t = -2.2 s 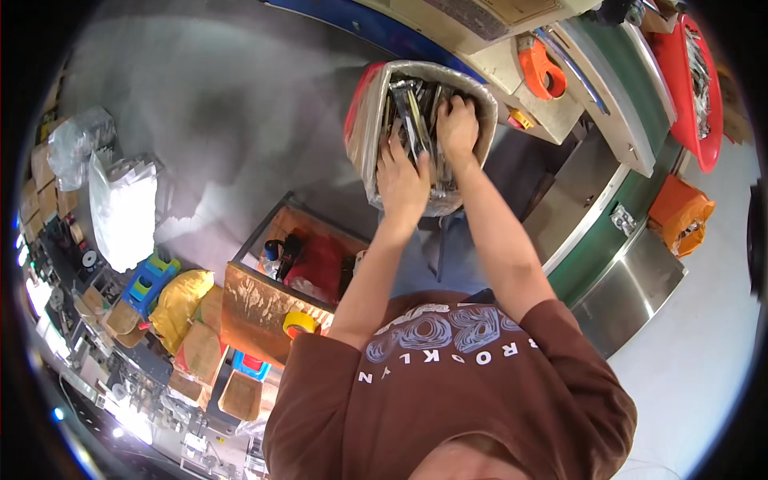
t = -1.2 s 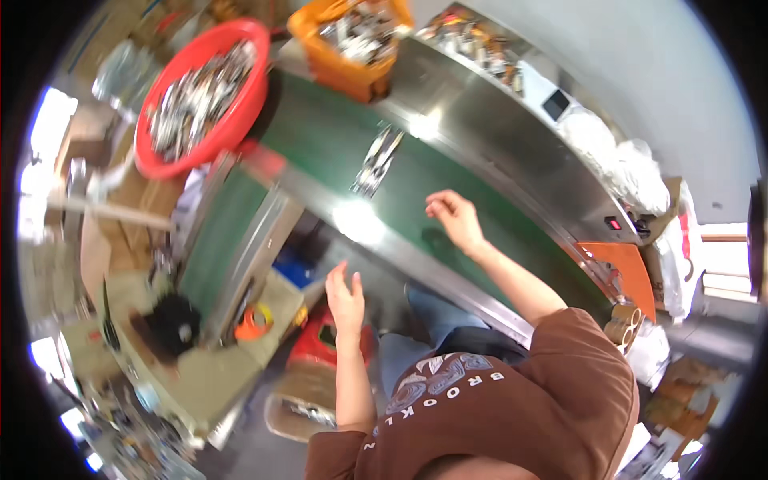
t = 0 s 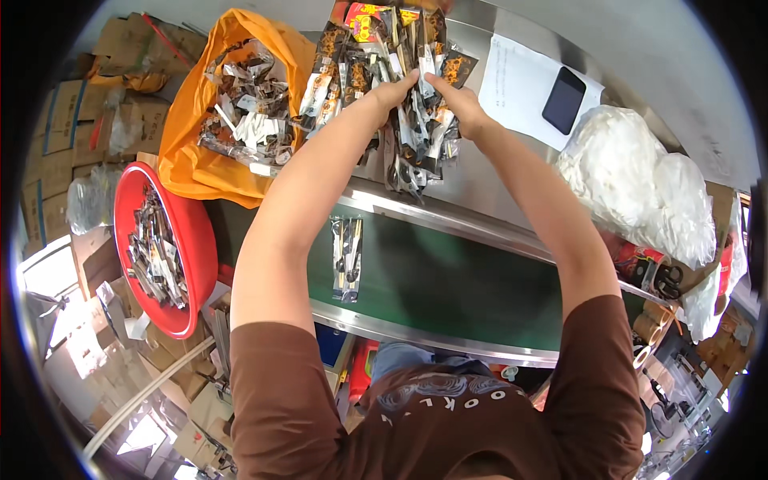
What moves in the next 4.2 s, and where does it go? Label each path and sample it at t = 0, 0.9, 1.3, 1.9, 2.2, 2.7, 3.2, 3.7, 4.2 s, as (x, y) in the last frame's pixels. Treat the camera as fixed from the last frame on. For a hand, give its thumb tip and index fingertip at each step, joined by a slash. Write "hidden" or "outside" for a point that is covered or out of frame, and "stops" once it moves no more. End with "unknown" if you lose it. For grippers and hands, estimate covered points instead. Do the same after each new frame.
bunch of wrapped cutlery packets: (418, 108) (490, 318) (464, 285) (453, 285) stops
wrapped cutlery packet: hidden hidden hidden (507, 311) (514, 322) (521, 326) (502, 335) (140, 318) hidden
left hand: (418, 71)/(417, 95) (468, 355)/(454, 323) (427, 285)/(401, 269) (458, 302)/(448, 292) (505, 346)/(504, 342) (494, 350)/(500, 350) (493, 351)/(495, 338) (149, 340)/(137, 343) (491, 345)/(483, 316)
right hand: (428, 77)/(432, 88) (479, 347)/(496, 317) (499, 291)/(506, 282) (510, 304)/(511, 303) (522, 308)/(523, 306) (544, 303)/(545, 297) (525, 303)/(525, 297) (506, 274)/(511, 273) (523, 305)/(526, 308)

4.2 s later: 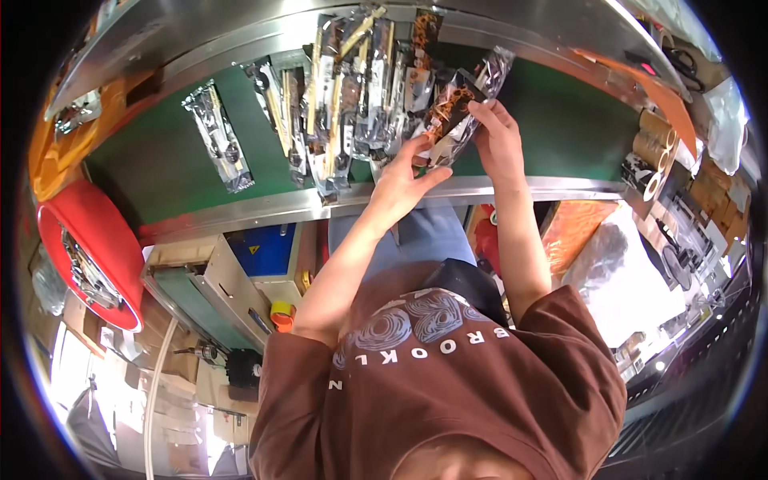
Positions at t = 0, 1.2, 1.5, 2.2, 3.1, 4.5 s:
wrapped cutlery packet: (486, 84) (492, 126) (485, 122) (517, 122) (517, 122) hidden
wrapped cutlery packet: (446, 118) (453, 119) (459, 127) (441, 122) (454, 125) (504, 121)
left hand: (446, 174)/(422, 137) (446, 149)/(457, 142) (447, 151)/(472, 157) (424, 111)/(409, 96) (394, 153)/(396, 151) (346, 135)/(339, 131)
right hand: (475, 104)/(481, 108) (493, 110)/(483, 107) (477, 106)/(464, 107) (444, 126)/(465, 124) (455, 124)/(460, 120) (402, 98)/(413, 109)

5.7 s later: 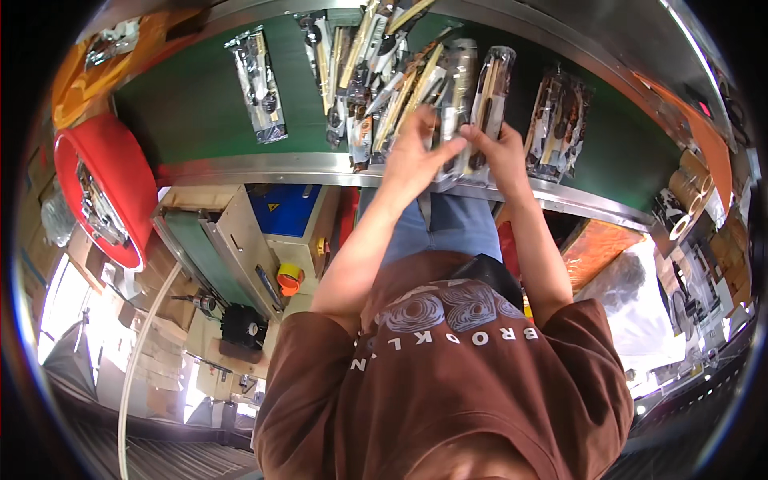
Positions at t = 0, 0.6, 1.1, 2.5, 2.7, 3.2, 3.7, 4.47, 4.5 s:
wrapped cutlery packet: (455, 108) (335, 110) hidden hidden hidden hidden hidden hidden hidden
wrapped cutlery packet: (488, 108) (551, 122) (551, 122) hidden hidden hidden hidden hidden hidden
wrapped cutlery packet: hidden (427, 86) (427, 107) (498, 135) (499, 133) (538, 122) (538, 117) hidden hidden
wrapped cutlery packet: hidden hidden (429, 120) (429, 120) (429, 120) (429, 120) (465, 117) (455, 108) (449, 109)
left hand: (444, 136)/(422, 112) (334, 148)/(317, 131) (123, 165)/(106, 173) (486, 184)/(486, 148) (489, 186)/(489, 148) (410, 148)/(400, 136) (407, 110)/(393, 104) (445, 145)/(425, 118) (438, 147)/(420, 124)
right hand: (471, 126)/(471, 122) (382, 130)/(387, 114) (460, 82)/(474, 84) (508, 107)/(509, 103) (511, 107)/(510, 97) (528, 102)/(548, 102) (465, 119)/(459, 113) (456, 114)/(450, 114) (453, 111)/(446, 113)

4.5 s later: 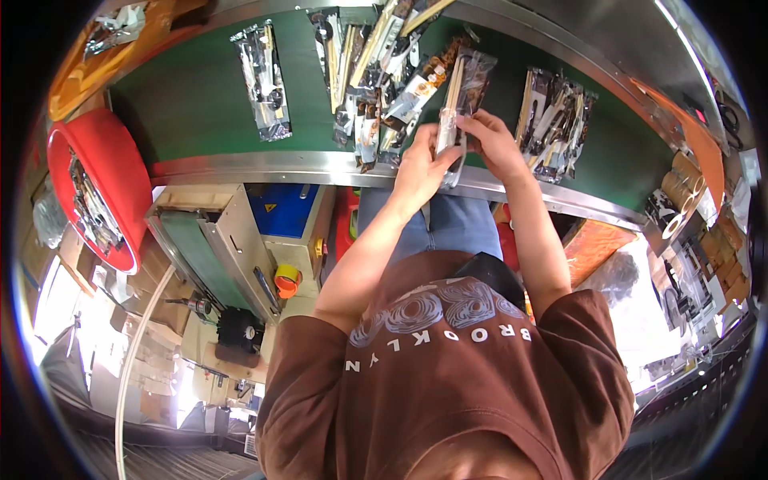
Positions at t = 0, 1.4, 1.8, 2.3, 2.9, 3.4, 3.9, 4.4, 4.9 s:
wrapped cutlery packet: (463, 110) (524, 98) (529, 117) hidden hidden hidden hidden hidden hidden
wrapped cutlery packet: hidden (413, 108) (413, 108) (440, 112) (529, 114) hidden hidden hidden hidden
wrapped cutlery packet: hidden (379, 62) (334, 74) (399, 103) hidden hidden hidden hidden hidden
wrapped cutlery packet: hidden hidden hidden hidden (409, 53) (428, 43) (437, 94) (446, 109) (484, 112)
left hand: (449, 147)/(431, 123) (367, 101)/(357, 96) (347, 117)/(343, 112) (392, 149)/(397, 132) (388, 140)/(365, 125) (354, 127)/(331, 121) (411, 132)/(415, 128) (427, 156)/(428, 154) (414, 95)/(387, 77)
right hand: (464, 112)/(457, 114) (543, 71)/(529, 66) (436, 111)/(459, 116) (436, 122)/(446, 126) (513, 131)/(534, 128) (407, 63)/(438, 54) (456, 47)/(459, 43) (479, 33)/(476, 26) (508, 36)/(508, 37)

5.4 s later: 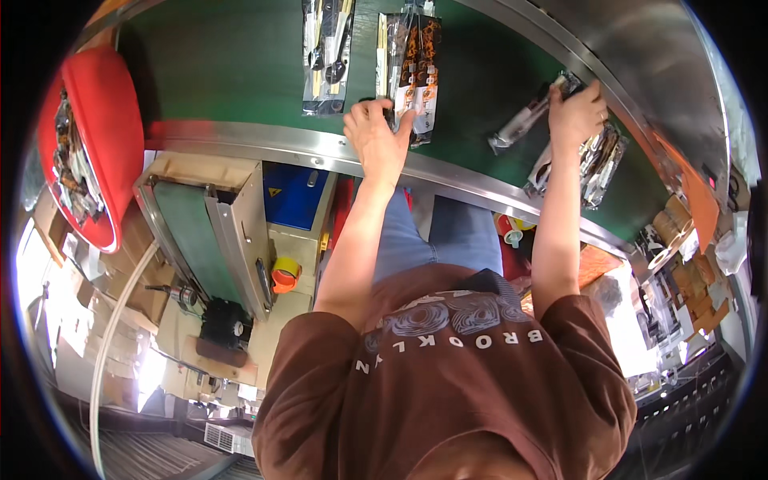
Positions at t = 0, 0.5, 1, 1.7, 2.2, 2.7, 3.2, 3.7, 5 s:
double cutlery packet: (326, 50) (326, 50) (326, 50) (326, 50) (330, 49) (391, 76) hidden hidden hidden
wrapped cutlery packet: hidden (472, 100) (553, 126) hidden hidden hidden hidden hidden hidden
wrapped cutlery packet: hidden (421, 61) (421, 61) (451, 78) (516, 124) hidden hidden hidden hidden
wrapped cutlery packet: hidden (394, 72) (392, 71) (377, 78) hidden hidden hidden hidden hidden
left hand: (406, 114)/(385, 98) (395, 108)/(395, 106) (396, 111)/(374, 105) (385, 111)/(383, 89) (335, 78)/(314, 75) (397, 106)/(393, 87) (396, 90)/(387, 81) (352, 53)/(350, 50) (477, 197)/(489, 148)
right hand: (546, 79)/(578, 76) (479, 87)/(472, 84) (506, 97)/(528, 101) (445, 98)/(446, 82) (536, 143)/(518, 111) (403, 61)/(396, 61) unknown

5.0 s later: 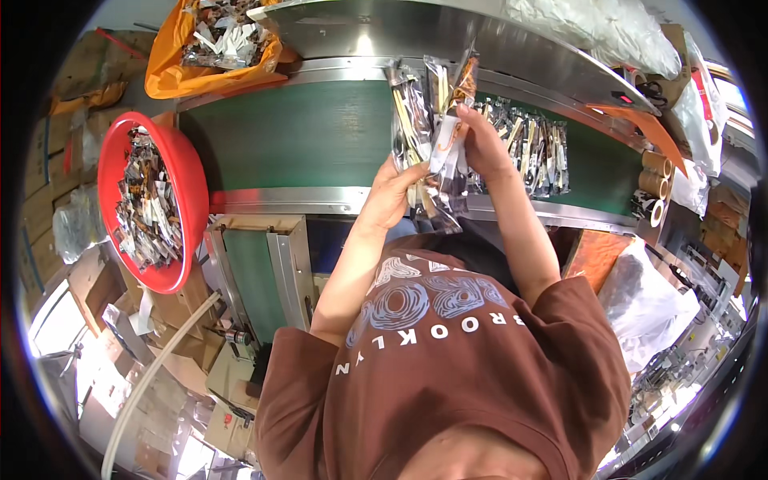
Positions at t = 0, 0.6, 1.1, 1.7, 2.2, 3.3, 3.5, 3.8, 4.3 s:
small bunch of cutlery packets: (432, 134) (418, 131) (400, 141) (417, 121) (440, 128) hidden hidden hidden hidden
stack of wrapped cutlery packets: (528, 146) (528, 146) (528, 146) (528, 146) (496, 139) (529, 117) (530, 131) (463, 216) (427, 428)
left hand: (423, 167)/(424, 145) (403, 156)/(403, 133) (405, 152)/(408, 139) (403, 156)/(404, 138) (430, 160)/(407, 146) (510, 119)/(479, 102) (531, 134)/(516, 125) (477, 217)/(445, 213) (397, 390)/(403, 376)
right hand: (458, 109)/(441, 107) (465, 122)/(437, 116) (440, 149)/(460, 125) (425, 162)/(424, 148) (491, 168)/(495, 166) (539, 106)/(528, 108) (524, 117)/(513, 121) (461, 185)/(455, 186) (402, 395)/(400, 377)

